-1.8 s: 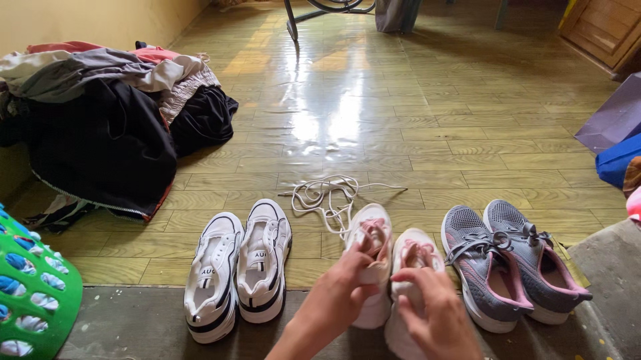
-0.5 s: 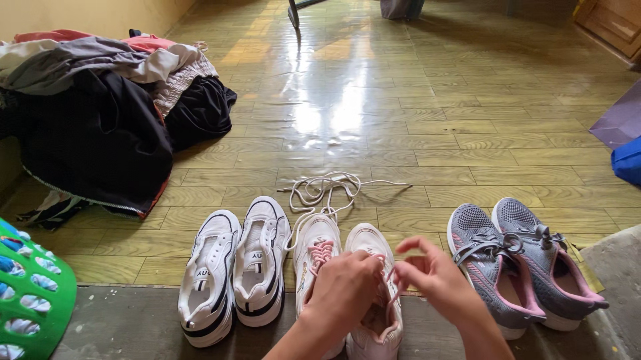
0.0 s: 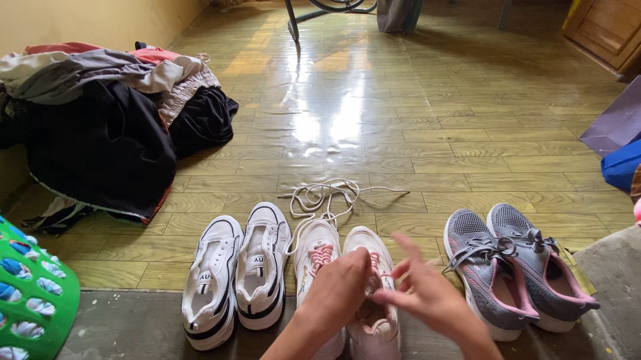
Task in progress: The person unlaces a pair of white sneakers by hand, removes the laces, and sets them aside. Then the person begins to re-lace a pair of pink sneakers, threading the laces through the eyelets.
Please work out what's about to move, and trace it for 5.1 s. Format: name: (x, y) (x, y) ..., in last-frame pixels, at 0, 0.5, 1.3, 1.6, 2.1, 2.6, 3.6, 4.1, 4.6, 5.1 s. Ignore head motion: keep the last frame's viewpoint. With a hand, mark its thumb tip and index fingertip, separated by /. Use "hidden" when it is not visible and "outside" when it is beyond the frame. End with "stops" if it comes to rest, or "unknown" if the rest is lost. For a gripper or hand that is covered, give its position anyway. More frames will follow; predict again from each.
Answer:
pink shoelace: (379, 270) (387, 275) (373, 267) (367, 266) (374, 267) (382, 277) (370, 267) (368, 268) (358, 264) (363, 263)
left hand: (368, 272)/(362, 268) (383, 273)/(384, 259) (365, 260)/(355, 262) (340, 254)/(341, 236) (365, 261)/(354, 263) (380, 273)/(386, 256) (357, 234)/(321, 203) (363, 271)/(340, 269) (361, 287)/(353, 284) (360, 284)/(348, 274)
right hand: (379, 285)/(401, 231) (388, 288)/(406, 254) (391, 292)/(406, 257) (392, 291)/(405, 259) (392, 293)/(403, 260) (389, 292)/(402, 264) (392, 288)/(403, 267) (387, 294)/(390, 266) (368, 276)/(371, 269) (378, 269)/(382, 267)

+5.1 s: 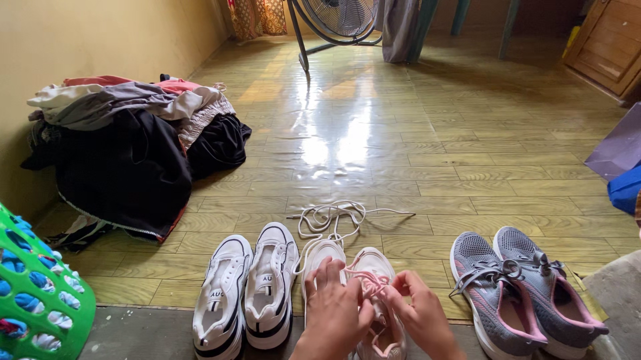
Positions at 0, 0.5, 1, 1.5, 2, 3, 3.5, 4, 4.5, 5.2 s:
pink shoelace: (373, 283) (383, 287) (381, 281) (399, 288) (373, 286) (384, 284) (368, 281) (390, 296) (376, 287) (372, 282)
left hand: (369, 304)/(357, 293) (368, 297)/(359, 294) (368, 297)/(361, 293) (364, 298)/(356, 291) (347, 268)/(327, 248) (372, 279)/(374, 261) (329, 242)/(317, 241) (389, 295)/(386, 284) (359, 273)/(336, 259) (364, 291)/(356, 293)
right hand: (387, 289)/(391, 287) (412, 276)/(406, 280) (382, 296)/(382, 286) (485, 245)/(490, 250) (388, 305)/(398, 288) (401, 302)/(409, 285) (400, 303)/(407, 288) (399, 304)/(407, 285) (400, 304)/(405, 287) (384, 282)/(393, 284)

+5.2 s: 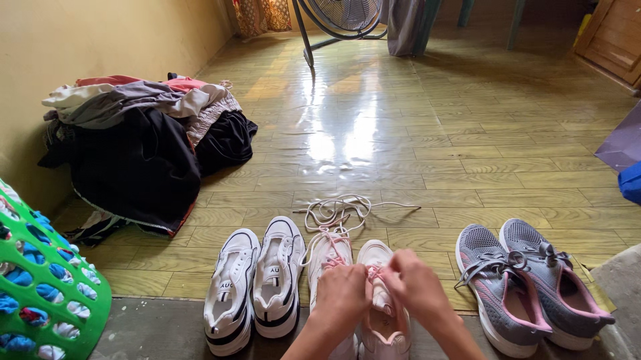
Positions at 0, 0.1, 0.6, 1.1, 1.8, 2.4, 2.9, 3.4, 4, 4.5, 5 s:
pink shoelace: (376, 272) (384, 274) (383, 272) (381, 275) (380, 269) (389, 276) (398, 279) (382, 274) (401, 280) (370, 270) (395, 278)
left hand: (367, 280)/(359, 282) (367, 283)/(358, 285) (367, 280)/(360, 282) (367, 279)/(364, 280) (369, 277)/(364, 279) (372, 269)/(362, 275) (384, 284)/(384, 282) (357, 258)/(344, 254) (385, 280)/(380, 272) (341, 240)/(328, 230) (383, 282)/(379, 275)
right hand: (387, 272)/(396, 274) (405, 260)/(410, 270) (395, 257)/(400, 259) (376, 283)/(379, 270) (382, 268)/(385, 261) (417, 259)/(430, 240) (404, 282)/(414, 267) (405, 288)/(410, 269) stops

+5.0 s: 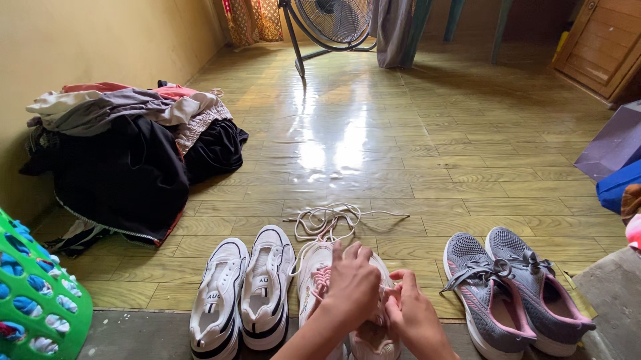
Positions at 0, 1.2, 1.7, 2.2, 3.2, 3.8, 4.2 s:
pink shoelace: (383, 288) (369, 257) (373, 274) (370, 270) (359, 280) (371, 278) (364, 281)
left hand: (371, 293)/(367, 285) (385, 302)/(371, 291) (376, 307)/(370, 297) (375, 310)/(368, 302) (358, 287)/(351, 281) (354, 288)/(348, 293) (355, 287)/(350, 292)
right hand: (391, 297)/(395, 277) (392, 299)/(396, 280) (391, 298)/(395, 283) (380, 295)/(383, 291) (363, 290)/(363, 285) (381, 270)/(384, 261) (378, 273)/(383, 272)

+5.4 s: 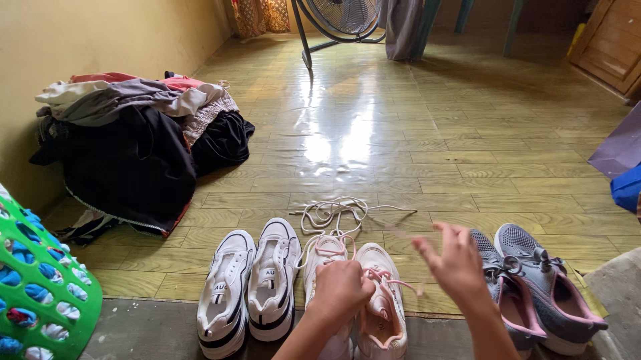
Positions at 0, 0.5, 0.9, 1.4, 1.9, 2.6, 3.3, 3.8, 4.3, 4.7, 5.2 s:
pink shoelace: (381, 277) (383, 245) (384, 249) (390, 246) (370, 271) (338, 257) (359, 259) (377, 269) (365, 265) (374, 267) (401, 256)
left hand: (368, 278)/(358, 283) (374, 276)/(375, 275) (374, 266)/(365, 259) (379, 275)/(378, 268) (343, 242)/(345, 231) (290, 211)/(277, 212) (367, 279)/(359, 278) (358, 273)/(352, 278) (359, 272)/(357, 273) stops
right hand: (415, 242)/(435, 228) (398, 284)/(404, 265) (400, 288)/(404, 266) (402, 289)/(404, 267) (400, 290)/(404, 267) (399, 290)/(405, 268) (376, 276)/(378, 271) (411, 255)/(425, 265) (377, 262)/(383, 261) (383, 258)/(383, 248) (455, 218)/(465, 220)

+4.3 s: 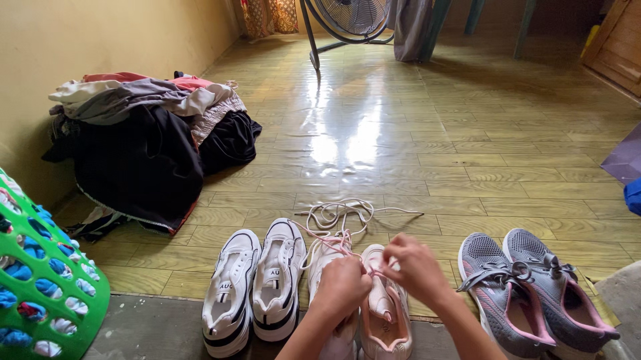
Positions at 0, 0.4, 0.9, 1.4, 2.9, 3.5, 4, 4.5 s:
pink shoelace: (371, 268) (380, 270) (406, 260) (373, 272) (387, 270) (402, 250) (392, 247) (392, 246)
left hand: (364, 275)/(362, 277) (364, 277)/(364, 279) (364, 277)/(364, 280) (366, 276)/(365, 278) (372, 266)/(363, 272) (383, 272)/(383, 270) (374, 262)/(366, 254) (375, 271)/(372, 259)
right hand: (383, 266)/(388, 265) (389, 262)/(389, 252) (462, 223)/(472, 225) (374, 280)/(380, 276) (388, 281)/(401, 245) (409, 285)/(411, 266) stops

